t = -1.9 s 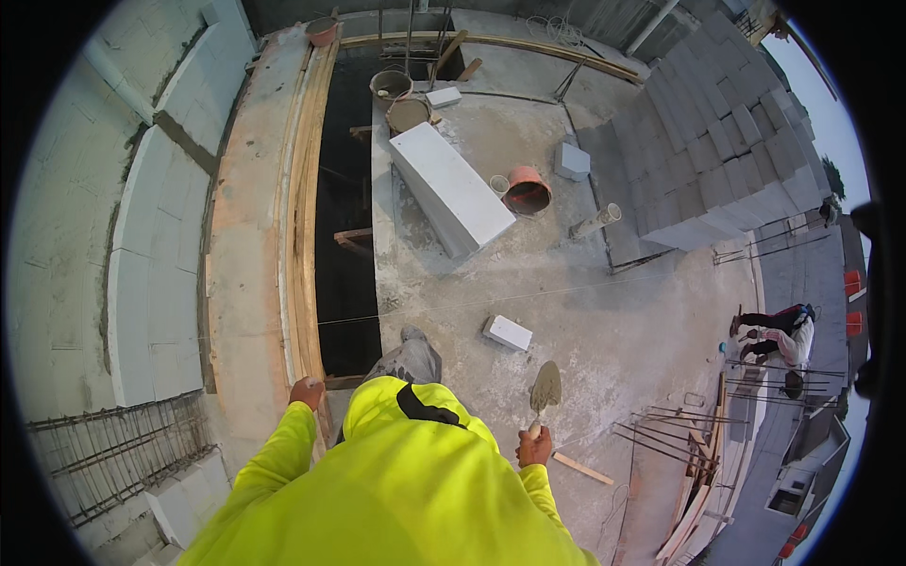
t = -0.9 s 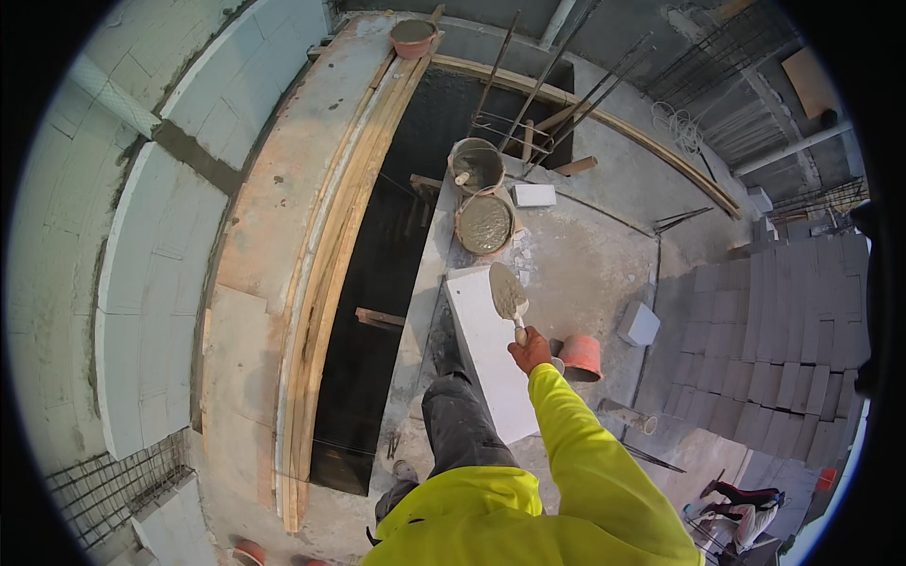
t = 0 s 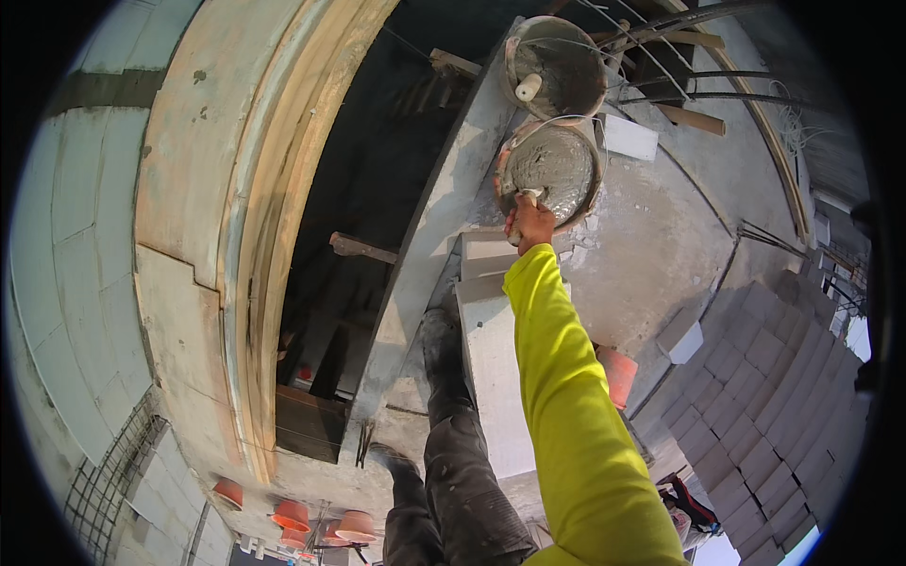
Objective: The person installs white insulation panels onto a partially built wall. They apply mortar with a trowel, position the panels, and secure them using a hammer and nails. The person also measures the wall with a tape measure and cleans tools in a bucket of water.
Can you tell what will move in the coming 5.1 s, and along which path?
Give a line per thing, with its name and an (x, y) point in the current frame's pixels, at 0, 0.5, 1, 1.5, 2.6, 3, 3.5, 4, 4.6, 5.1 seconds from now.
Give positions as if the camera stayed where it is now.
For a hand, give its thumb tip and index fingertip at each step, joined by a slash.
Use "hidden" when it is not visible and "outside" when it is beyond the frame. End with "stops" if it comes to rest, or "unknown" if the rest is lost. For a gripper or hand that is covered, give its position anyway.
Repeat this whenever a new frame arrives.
wooden-handled masonry trowel: (531, 195) (584, 242) outside outside outside outside (172, 564) (172, 563) outside outside
left hand: outside outside outside outside outside outside outside outside outside/(227, 563) (229, 563)/(229, 560)
right hand: (518, 195)/(516, 203) (565, 297)/(568, 300) outside outside outside outside (170, 562)/(167, 561) (172, 565)/(170, 565) outside outside

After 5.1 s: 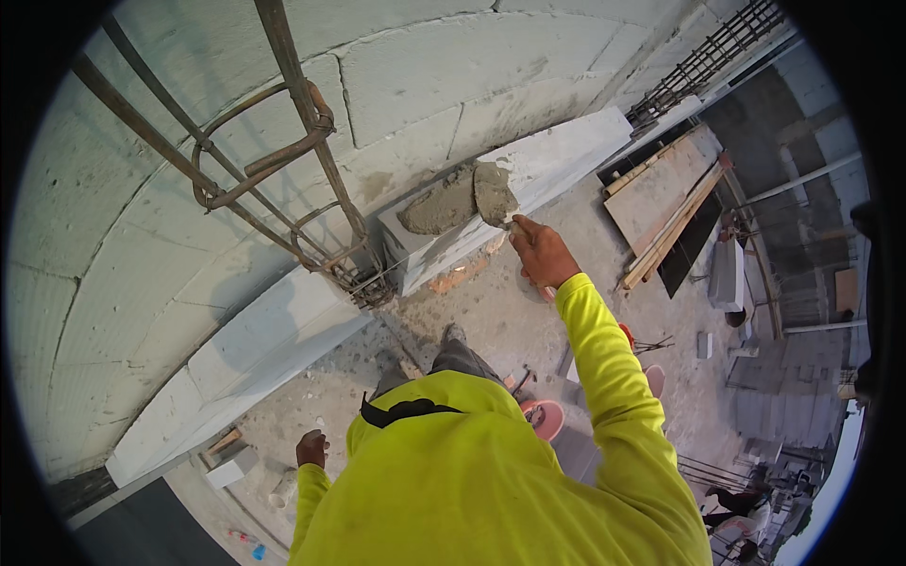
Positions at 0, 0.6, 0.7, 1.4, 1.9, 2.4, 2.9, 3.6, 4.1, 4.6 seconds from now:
wooden-handled masonry trowel: (501, 209) (498, 210) (464, 231) (442, 245) (497, 203) (549, 185) (427, 233) (504, 248) (407, 282) (491, 330)
left hand: (320, 436)/(320, 432) (316, 434)/(315, 428) (317, 434)/(316, 428) (300, 415)/(300, 409) (298, 432)/(296, 424) (293, 428)/(292, 422) (307, 433)/(306, 427) (286, 451)/(285, 442) (257, 463)/(256, 458) (270, 434)/(269, 424)
right hand: (506, 243)/(506, 224) (513, 238)/(514, 220) (489, 261)/(488, 243) (469, 276)/(467, 252) (512, 228)/(514, 208) (551, 207)/(556, 194) (459, 260)/(453, 238) (475, 289)/(489, 275) (393, 331)/(401, 315) (470, 377)/(474, 367)

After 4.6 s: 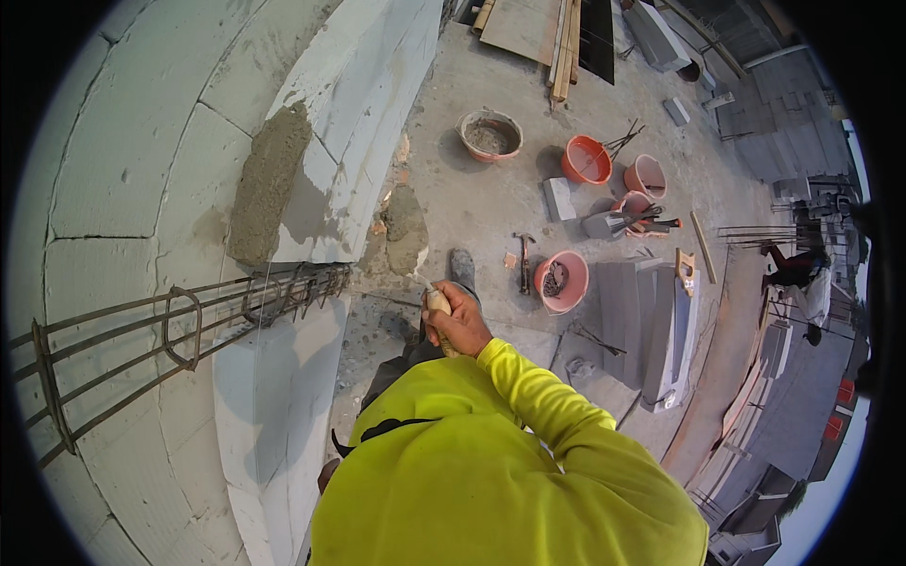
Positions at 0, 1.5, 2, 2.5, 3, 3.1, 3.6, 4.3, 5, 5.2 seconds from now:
wooden-handled masonry trowel: (413, 256) (267, 188) (265, 211) (338, 188) (341, 231) (351, 173) (321, 28) (298, 64) (314, 55) (298, 57)
left hand: (340, 466)/(334, 458) (408, 441)/(403, 436) (398, 450)/(397, 445) (370, 470)/(367, 464) (356, 481)/(352, 476) (360, 470)/(356, 463) (368, 452)/(366, 447) (412, 439)/(409, 435) (403, 445)/(398, 441) (420, 445)/(418, 443)
right hand: (426, 318)/(424, 305) (287, 152)/(280, 153) (300, 183)/(280, 178) (356, 223)/(353, 225) (368, 271)/(367, 263) (370, 211)/(374, 204) (373, 89)/(361, 53) (345, 57)/(342, 50) (350, 36)/(353, 38) (310, 30)/(329, 30)

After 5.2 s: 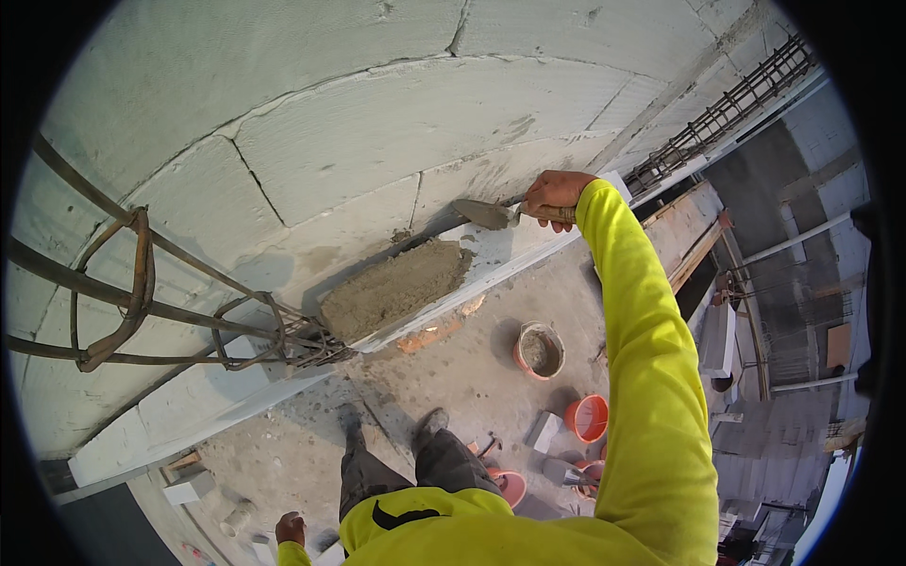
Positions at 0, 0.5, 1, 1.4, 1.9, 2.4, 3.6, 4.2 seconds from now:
wooden-handled masonry trowel: (503, 215) (580, 261) (493, 295) (482, 287) (498, 281) (427, 304) (392, 377) (357, 368)
left hand: (298, 520)/(296, 516) (324, 518)/(323, 513) (276, 490)/(275, 483) (274, 512)/(274, 506) (267, 498)/(267, 492) (263, 497)/(263, 491) (254, 490)/(254, 485) (238, 501)/(236, 488)
right hand: (531, 207)/(539, 219) (610, 283)/(610, 279) (512, 329)/(519, 313) (488, 312)/(496, 306) (510, 307)/(511, 310) (440, 343)/(450, 331) (381, 445)/(394, 425) (335, 402)/(349, 391)

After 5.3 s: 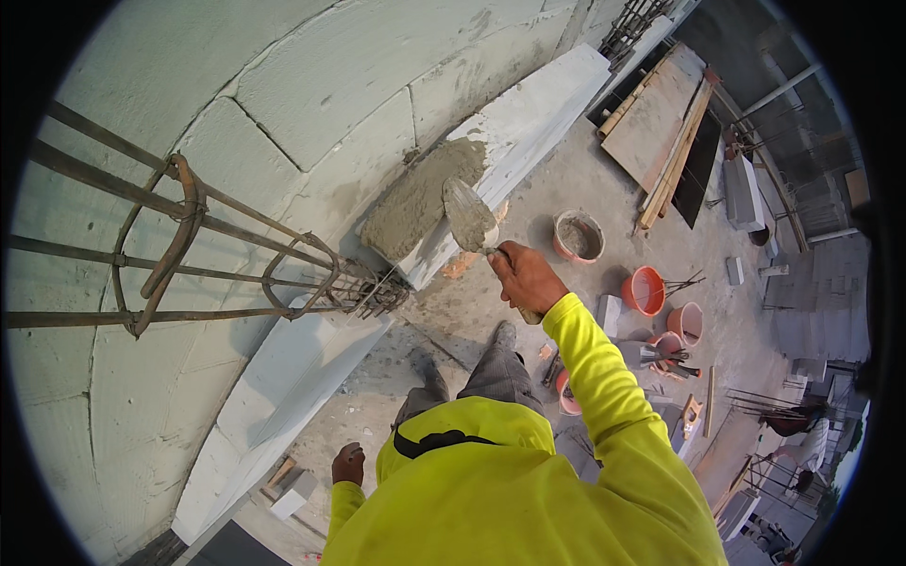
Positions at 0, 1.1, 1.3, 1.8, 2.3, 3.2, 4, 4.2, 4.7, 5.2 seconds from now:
wooden-handled masonry trowel: (480, 236) (441, 245) (473, 192) (530, 151) (486, 189) (472, 244) (367, 345) (417, 314) (404, 304) (441, 317)
left hand: (358, 453)/(355, 445) (368, 453)/(366, 447) (367, 456)/(363, 449) (364, 461)/(360, 456) (368, 457)/(364, 450) (345, 479)/(341, 473) (333, 516)/(327, 508) (345, 510)/(339, 501) (342, 509)/(337, 500) (347, 491)/(343, 482)
right hand: (493, 262)/(499, 270) (462, 263)/(473, 266) (481, 203)/(492, 221) (533, 159)/(541, 175) (495, 199)/(504, 215) (474, 267)/(471, 274) (406, 346)/(413, 339) (443, 338)/(448, 326) (402, 323)/(416, 315) (450, 346)/(459, 338)

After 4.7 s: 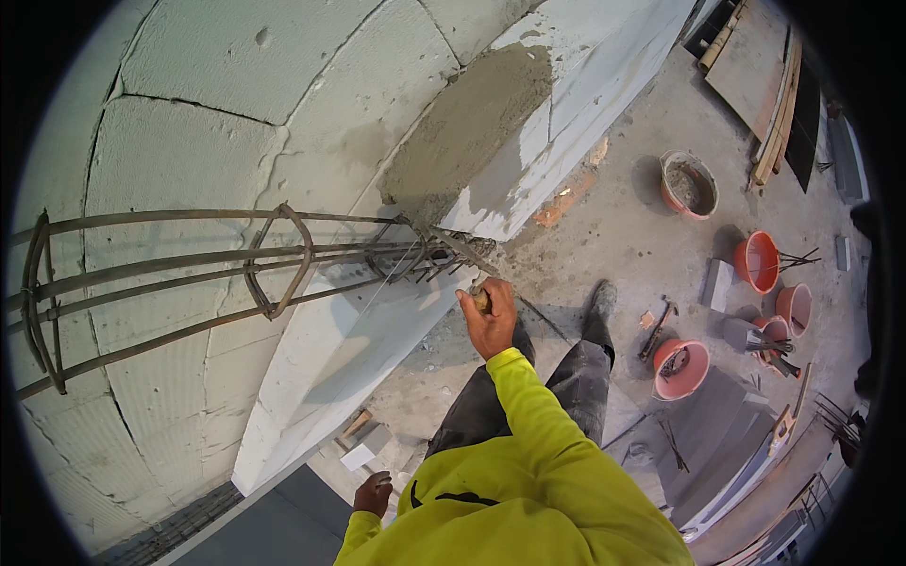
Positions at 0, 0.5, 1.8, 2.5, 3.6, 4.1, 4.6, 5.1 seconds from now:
wooden-handled masonry trowel: (477, 263) (525, 277) (730, 289) (681, 192) (690, 188) stops
small bunch of nails: hidden hidden hidden hidden (671, 367) (655, 368) (676, 331) (669, 216)
left hand: (389, 486)/(386, 474) (398, 467)/(396, 456) (618, 56)/(619, 31) outside (684, 241)/(668, 218) (673, 271)/(668, 262) (681, 324)/(684, 327) (684, 221)/(681, 221)
right hand: (462, 294)/(479, 284) (525, 321)/(538, 311) (760, 318)/(755, 306) (704, 186)/(707, 201) (678, 373)/(678, 373) (657, 368)/(655, 370) (691, 335)/(690, 335) (647, 328)/(650, 327)

